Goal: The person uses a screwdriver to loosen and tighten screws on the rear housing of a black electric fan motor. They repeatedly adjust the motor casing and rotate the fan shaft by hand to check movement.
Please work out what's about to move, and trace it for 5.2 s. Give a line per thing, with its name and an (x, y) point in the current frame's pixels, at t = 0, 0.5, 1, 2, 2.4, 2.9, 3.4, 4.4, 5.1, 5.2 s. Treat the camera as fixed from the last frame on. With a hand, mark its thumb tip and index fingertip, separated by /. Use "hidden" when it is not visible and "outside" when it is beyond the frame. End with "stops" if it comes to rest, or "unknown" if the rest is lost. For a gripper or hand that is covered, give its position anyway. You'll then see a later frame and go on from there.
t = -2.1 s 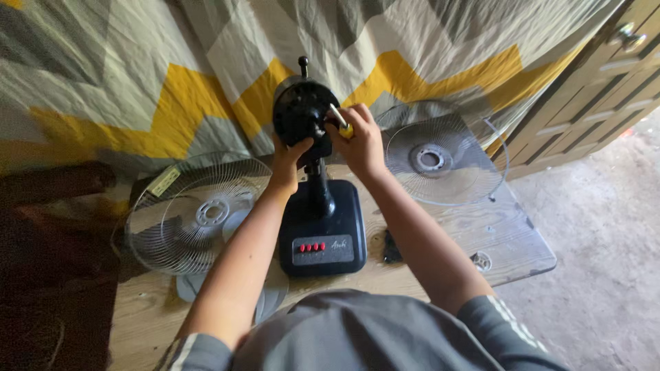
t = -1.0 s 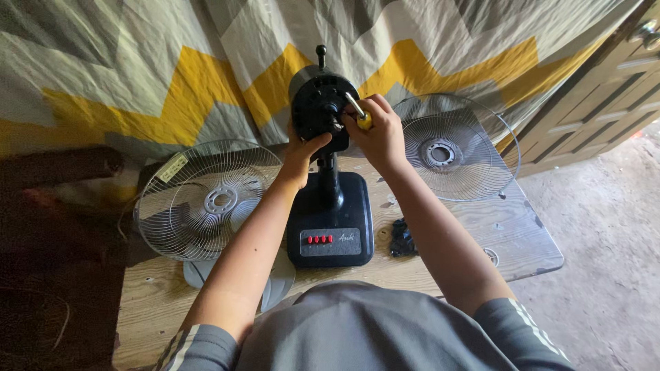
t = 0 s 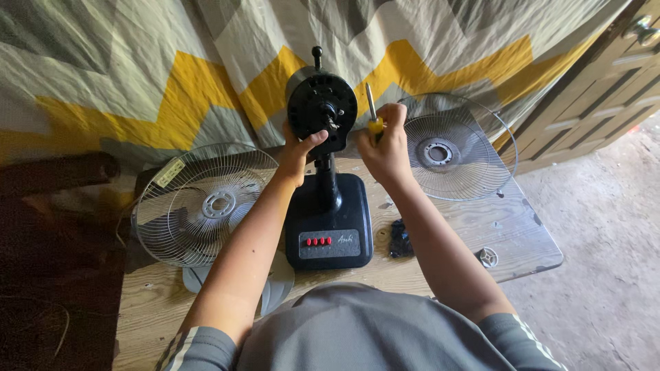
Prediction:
yellow and green screwdriver: (375, 125) (389, 144) (374, 142) (363, 146) (366, 143) (398, 196) (415, 240) hidden (427, 261) (427, 261)
dark blue rag: (400, 239) (400, 239) (400, 239) (400, 239) (400, 239) (400, 239) (400, 239) (423, 219) (428, 191) (453, 181)
right hand: (368, 131)/(384, 114) (388, 158)/(397, 142) (375, 160)/(383, 146) (371, 159)/(377, 147) (372, 156)/(377, 145) (404, 202)/(410, 191) (417, 243)/(426, 238) (401, 238)/(398, 224) (444, 188)/(453, 182) (470, 180)/(478, 175)

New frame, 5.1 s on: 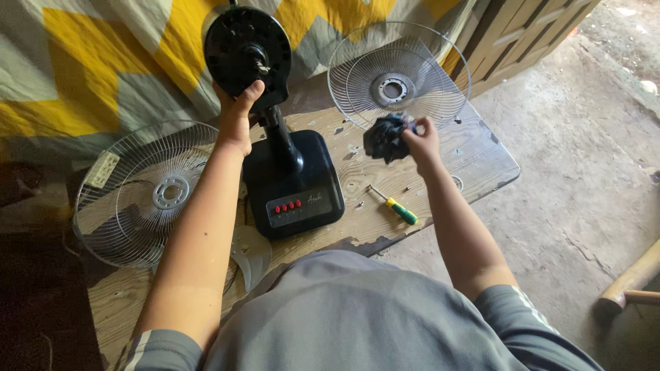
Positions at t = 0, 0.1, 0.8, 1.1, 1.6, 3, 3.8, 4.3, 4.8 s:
dark blue rag: (388, 138) (411, 123) (475, 163) stops
black fan motor housing: (247, 53) (247, 54) (247, 54) (247, 54) (258, 60) (258, 59) (259, 65) stops
left hand: (258, 90)/(226, 65) (257, 88)/(226, 64) (258, 88)/(228, 67) (258, 90)/(224, 66) (268, 95)/(232, 71) (266, 92)/(228, 72) (265, 96)/(230, 72) stops
right hand: (406, 132)/(414, 125) (430, 119)/(437, 112) (431, 170)/(433, 163) (405, 189)/(410, 184) (370, 142)/(377, 143) (365, 210)/(366, 210) (360, 201)/(357, 198) (357, 205)/(358, 201) (358, 207)/(359, 203)

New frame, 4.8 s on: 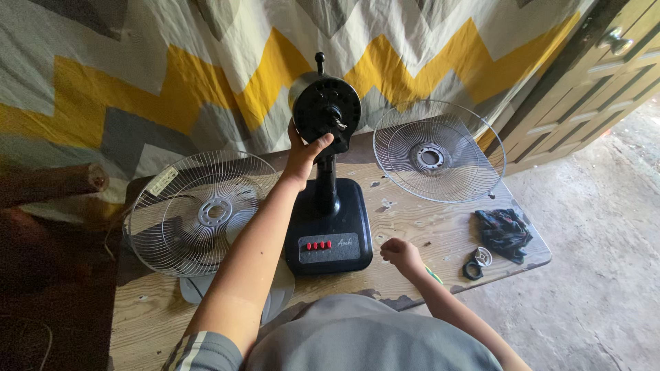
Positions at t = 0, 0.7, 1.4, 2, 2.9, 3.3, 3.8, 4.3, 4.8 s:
small silver screw: hidden hidden hidden (355, 124) (349, 117) (346, 114) (345, 113) (346, 113) hidden
right hand: (382, 253)/(383, 249) (379, 253)/(383, 253) (375, 221)/(373, 218) (363, 129)/(364, 123) (354, 122)/(354, 117) stops

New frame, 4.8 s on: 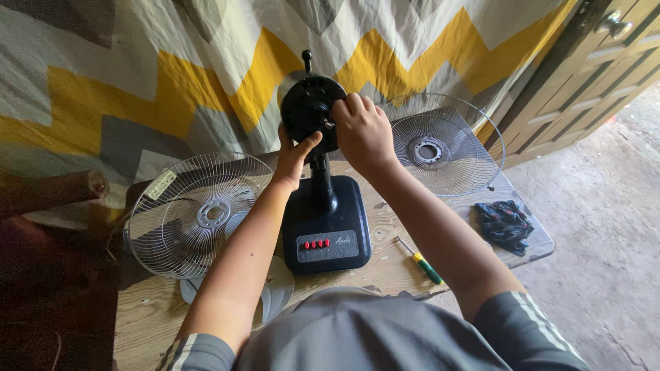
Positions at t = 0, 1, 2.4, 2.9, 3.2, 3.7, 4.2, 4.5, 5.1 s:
right hand: (339, 116)/(339, 113) (338, 120)/(336, 111) (334, 124)/(335, 108) (398, 139)/(405, 143) (454, 202)/(459, 209) (430, 236)/(428, 224) (403, 233)/(406, 230) (400, 227)/(400, 228) (378, 141)/(383, 136)

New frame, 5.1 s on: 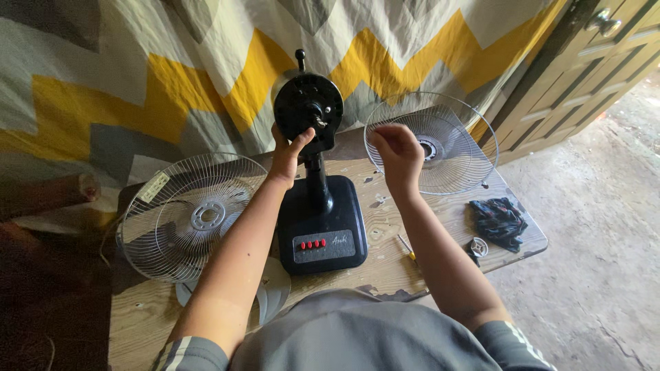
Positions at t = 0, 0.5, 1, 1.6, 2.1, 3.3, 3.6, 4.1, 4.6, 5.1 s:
right hand: (372, 137)/(377, 132) (293, 116)/(297, 108) (296, 119)/(292, 117) (298, 117)/(292, 119) (293, 117)/(292, 114) (306, 126)/(302, 115) (295, 124)/(294, 116) (299, 126)/(291, 112) (293, 122)/(288, 112) (298, 122)/(294, 116)

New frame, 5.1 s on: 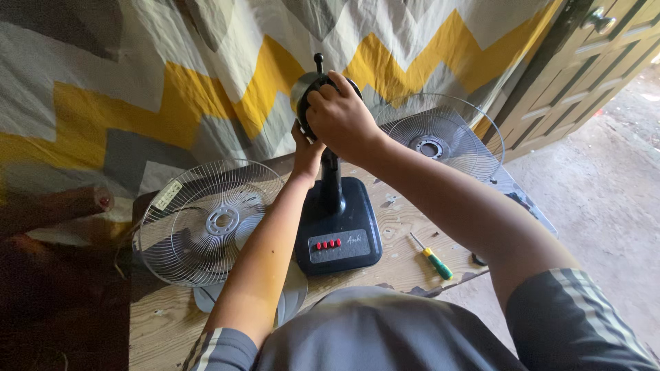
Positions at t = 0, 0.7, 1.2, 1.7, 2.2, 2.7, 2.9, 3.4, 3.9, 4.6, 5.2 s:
yellow and green screwdriver: (432, 258) (432, 258) (433, 254) (441, 212) (427, 172) (369, 152) (356, 135) (347, 131) (345, 131) (344, 131) (354, 131)
left hand: (329, 131)/(300, 117) (331, 132)/(304, 115) (325, 130)/(304, 119) (325, 130)/(291, 111) (323, 124)/(286, 100) (316, 121)/(286, 101) (317, 121)/(284, 102) (319, 118)/(285, 98) (316, 121)/(285, 103) (318, 126)/(287, 102) (319, 121)/(286, 103)
right hand: (323, 122)/(319, 116) (370, 146)/(391, 105) (438, 274)/(445, 258) (444, 225)/(447, 214) (433, 190)/(432, 173) (369, 176)/(372, 153) (357, 158)/(357, 137) (352, 154)/(350, 132) (354, 154)/(351, 132) (350, 151)/(350, 131) (357, 148)/(360, 131)

